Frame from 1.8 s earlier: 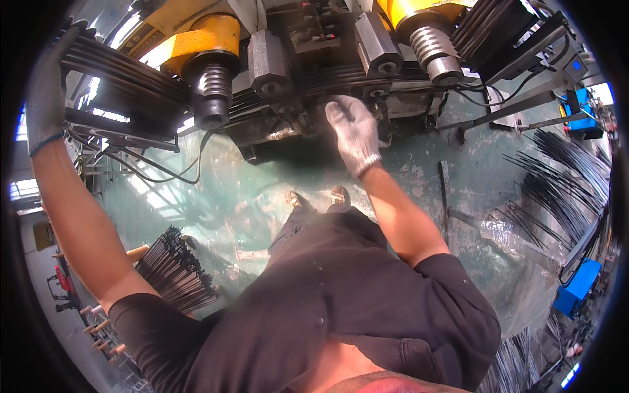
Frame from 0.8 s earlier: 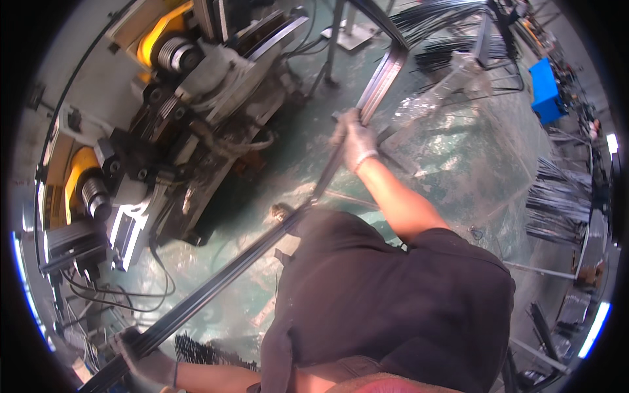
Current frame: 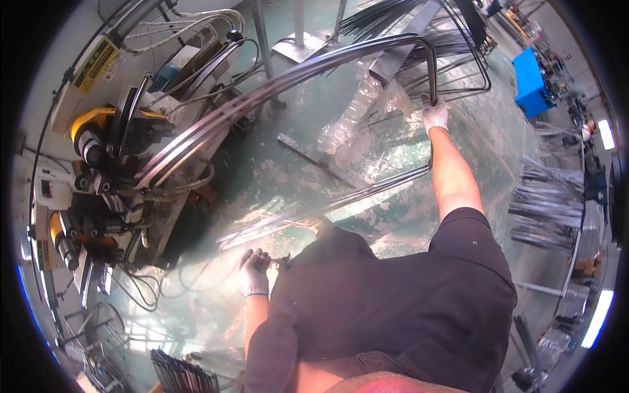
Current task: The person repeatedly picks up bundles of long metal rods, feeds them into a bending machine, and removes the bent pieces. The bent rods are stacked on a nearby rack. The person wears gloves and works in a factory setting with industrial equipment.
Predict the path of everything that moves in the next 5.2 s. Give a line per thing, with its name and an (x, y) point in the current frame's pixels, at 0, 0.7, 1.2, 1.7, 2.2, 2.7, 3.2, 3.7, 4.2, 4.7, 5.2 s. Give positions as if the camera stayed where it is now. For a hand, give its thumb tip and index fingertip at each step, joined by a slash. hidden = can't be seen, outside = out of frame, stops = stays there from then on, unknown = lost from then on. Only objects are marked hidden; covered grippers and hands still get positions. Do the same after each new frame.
bundle of dark metal rods: (433, 106) (453, 99) stops
bundle of dark metal rods: hidden hidden hidden hidden hidden hidden hidden outside (203, 391) (184, 378) (129, 341)
left hand: (254, 254)/(250, 249) (269, 291)/(263, 290) (262, 366)/(261, 363) (259, 374)/(260, 372) outside outside outside outside (199, 392)/(198, 390) (183, 384)/(179, 383) (123, 359)/(121, 355)
right hand: (422, 96)/(429, 101) (404, 117)/(423, 111) (255, 245)/(257, 236) (208, 315)/(203, 306) (173, 373)/(162, 371) (173, 370)/(173, 368) (174, 378)/(173, 372) (184, 381)/(184, 373) (199, 321)/(195, 318) (183, 298)/(185, 297) (136, 299)/(129, 291)

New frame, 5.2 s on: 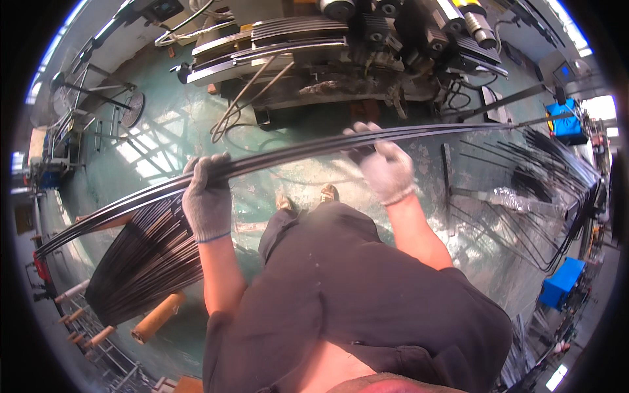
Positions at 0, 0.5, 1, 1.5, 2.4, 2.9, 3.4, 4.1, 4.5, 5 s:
bundle of dark metal rods: (270, 159) (318, 83) (346, 43) (366, 35) (370, 34) (364, 36) (350, 35) (325, 34) (306, 37) (302, 47)
left hand: (197, 165)/(197, 156) (134, 111)/(144, 100) (172, 69)/(186, 67) (166, 71)/(172, 66) (210, 48)/(216, 44) (197, 49)/(200, 46) (221, 45)/(227, 43) (183, 65)/(195, 56) (136, 88)/(141, 85) (93, 134)/(95, 131)
right hand: (380, 142)/(375, 125) (467, 93)/(456, 92) (414, 43)/(410, 49) (418, 24)/(411, 30) (419, 19)/(411, 31) (421, 23)/(413, 29) (400, 35)/(408, 39) (426, 43)/(418, 46) (391, 106)/(391, 112) (341, 142)/(347, 147)

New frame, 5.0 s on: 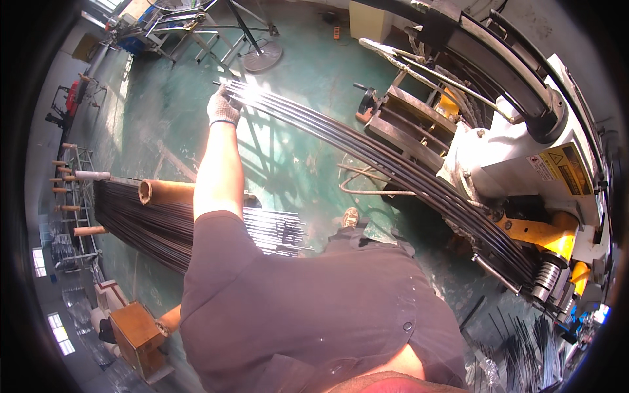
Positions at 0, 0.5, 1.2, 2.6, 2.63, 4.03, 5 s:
bundle of dark metal rods: (496, 241) (499, 240) (505, 252) (501, 272) stops
left hand: (220, 87)/(225, 84) (212, 82)/(222, 78) (223, 88)/(231, 81) (380, 204)/(383, 199) (390, 214)/(392, 208) (433, 235)/(437, 228) (602, 252)/(597, 203)
right hand: (445, 294)/(444, 297) (454, 281)/(453, 286) (448, 268)/(442, 277) (471, 277)/(468, 279) (474, 276)/(471, 278) unknown

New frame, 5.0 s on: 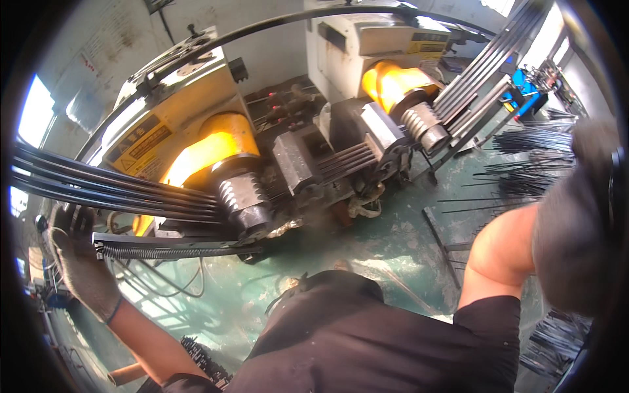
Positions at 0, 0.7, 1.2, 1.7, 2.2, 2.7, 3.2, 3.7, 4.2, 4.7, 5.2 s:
bundle of dark metal rods: (342, 163) (346, 163) (345, 163) (342, 165) (343, 168) (343, 171) (342, 170) (330, 172) (443, 250) (540, 259) (540, 235)
left hand: (56, 233)/(66, 206) (116, 57)/(115, 53) (109, 67)/(108, 59) (94, 22)/(105, 17) (91, 66)/(100, 58) (96, 93)/(98, 80) (82, 107)/(89, 102) (66, 144)/(74, 113) (194, 365)/(184, 348) (381, 324)/(385, 320) (470, 295)/(466, 288)

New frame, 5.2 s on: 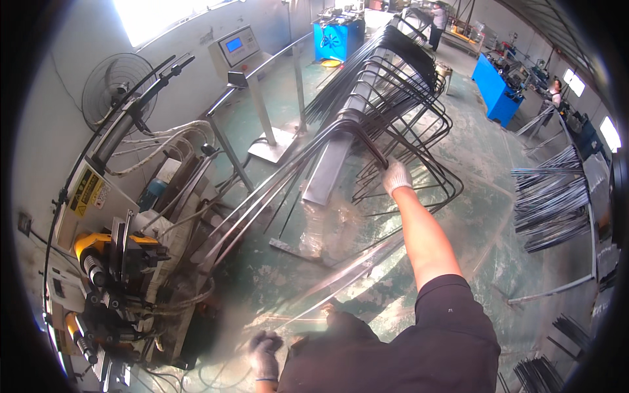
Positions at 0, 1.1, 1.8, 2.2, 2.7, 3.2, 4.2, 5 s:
bundle of dark metal rods: (389, 169) (402, 87) hidden hidden hidden hidden hidden hidden
left hand: (267, 340)/(266, 332) (329, 187)/(332, 171) (310, 271)/(306, 258) outside outside unknown
right hand: (380, 164)/(387, 162) (363, 78)/(371, 79) (370, 79)/(376, 73) (329, 287)/(334, 283) (238, 323)/(243, 319) outside outside outside

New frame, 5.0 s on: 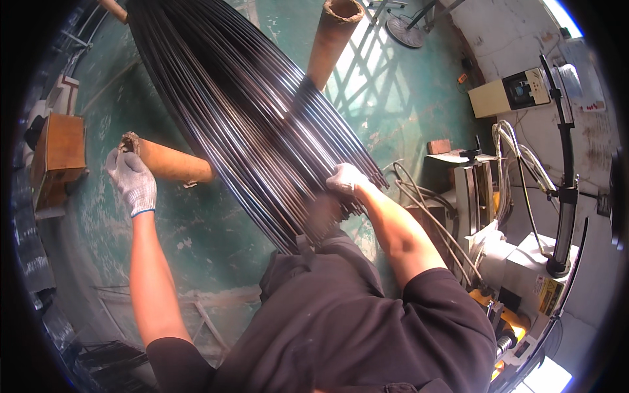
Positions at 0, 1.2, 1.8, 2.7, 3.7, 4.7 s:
bundle of dark metal rods: hidden hidden hidden (289, 210) (448, 331) (474, 342)
left hand: (129, 152)/(127, 150) (134, 151)/(127, 146) (147, 165)/(133, 156) (271, 171)/(281, 170) (488, 293)/(488, 288) (504, 248)/(503, 246)
right hand: (333, 182)/(338, 178) (333, 177)/(335, 174) (320, 186)/(329, 177) (386, 354)/(394, 356) (436, 347)/(437, 346) (464, 354)/(463, 354)

